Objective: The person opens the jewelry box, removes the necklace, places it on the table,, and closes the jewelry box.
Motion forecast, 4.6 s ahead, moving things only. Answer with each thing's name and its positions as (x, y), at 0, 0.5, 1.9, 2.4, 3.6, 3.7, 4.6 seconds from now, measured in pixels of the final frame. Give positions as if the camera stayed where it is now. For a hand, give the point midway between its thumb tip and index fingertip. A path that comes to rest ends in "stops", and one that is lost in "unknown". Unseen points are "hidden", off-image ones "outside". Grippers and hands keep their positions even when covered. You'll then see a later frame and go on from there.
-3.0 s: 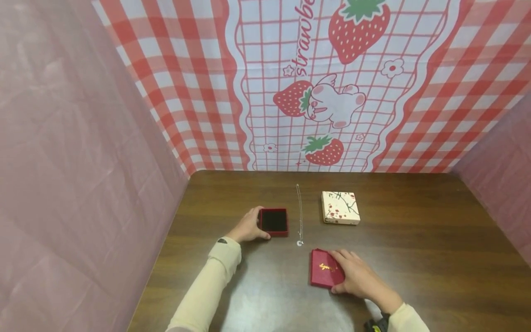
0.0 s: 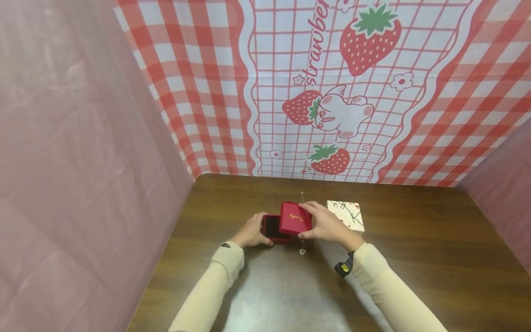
red box lid with gold lettering: (295, 219) (289, 220) (280, 224) stops
right hand: (303, 219) (297, 220) (288, 223) (288, 224) stops

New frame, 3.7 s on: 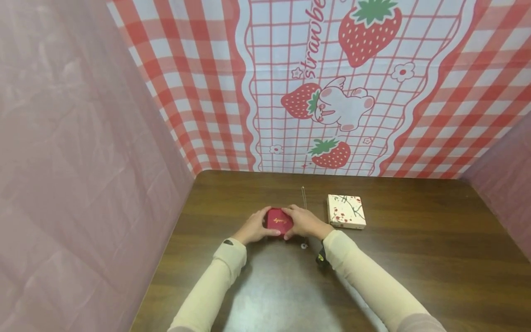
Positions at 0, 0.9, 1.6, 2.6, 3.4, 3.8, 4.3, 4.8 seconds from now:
left hand: (281, 219) (281, 218) (281, 218) (278, 212) (278, 211) (277, 211) (279, 209) (285, 200)
right hand: (287, 222) (287, 223) (287, 223) (284, 215) (295, 209) (304, 207) (316, 205) (328, 206)

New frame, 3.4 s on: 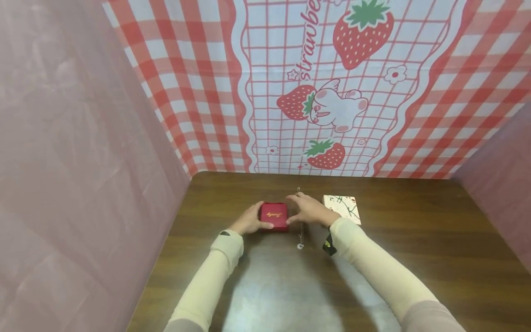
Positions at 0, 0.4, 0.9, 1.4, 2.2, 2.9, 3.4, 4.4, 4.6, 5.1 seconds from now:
cream floral box lid: (344, 207) (344, 207) (344, 207) (344, 207) (344, 207) (339, 209) (338, 210) (340, 215) stops
left hand: (274, 212) (273, 212) (275, 210) (281, 201) (310, 200) (329, 212) (336, 215) (336, 222) stops
right hand: (291, 210) (300, 208) (312, 205) (324, 206) (341, 207) (345, 209) (345, 211) (347, 218) stops

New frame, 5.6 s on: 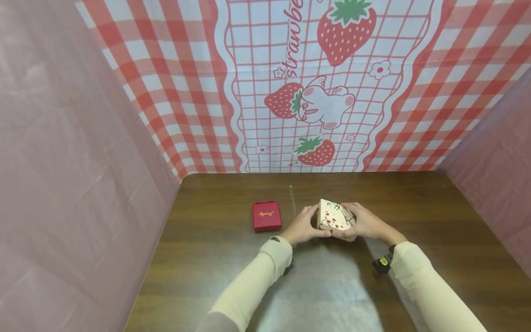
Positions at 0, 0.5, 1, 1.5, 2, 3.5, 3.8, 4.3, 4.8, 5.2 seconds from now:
cream floral box lid: (334, 217) (334, 219) (334, 219) (334, 219) (334, 219) (342, 218) (349, 219) (365, 231) (375, 249) (381, 261)
cream box base with black lining: (332, 232) (332, 236) (332, 236) (332, 235) (331, 234) (326, 226) (325, 224) (322, 220) stops
left hand: (329, 216) (327, 219) (326, 219) (327, 219) (327, 219) (323, 223) stops
right hand: (343, 218) (342, 220) (342, 221) (341, 222) (341, 221) (350, 219) (357, 220) (373, 230) (383, 250) (390, 264)

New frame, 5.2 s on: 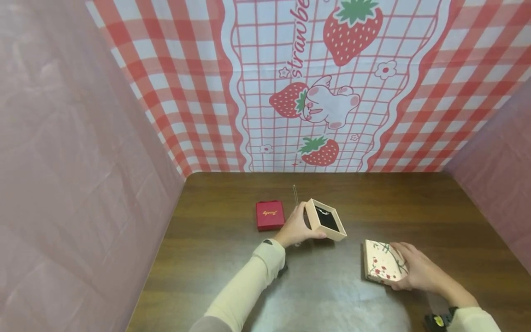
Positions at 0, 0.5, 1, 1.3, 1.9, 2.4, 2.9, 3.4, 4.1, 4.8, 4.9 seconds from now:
right hand: (394, 265) (397, 271) (394, 264) (391, 257) (376, 237) (367, 230) (355, 224) (347, 222) (342, 220) (346, 217) (347, 216)

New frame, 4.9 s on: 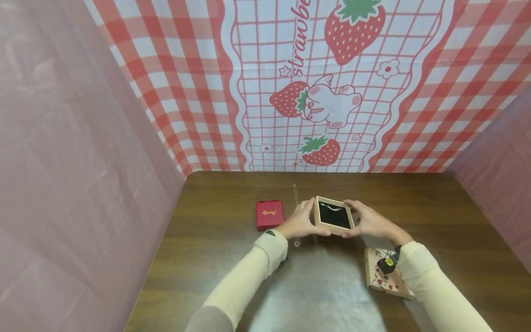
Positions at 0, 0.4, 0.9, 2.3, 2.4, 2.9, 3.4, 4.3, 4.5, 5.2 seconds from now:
right hand: (347, 217) (345, 214) (346, 217) (346, 218) (346, 218) (344, 216) (343, 205) (336, 206) (335, 208) (341, 213)

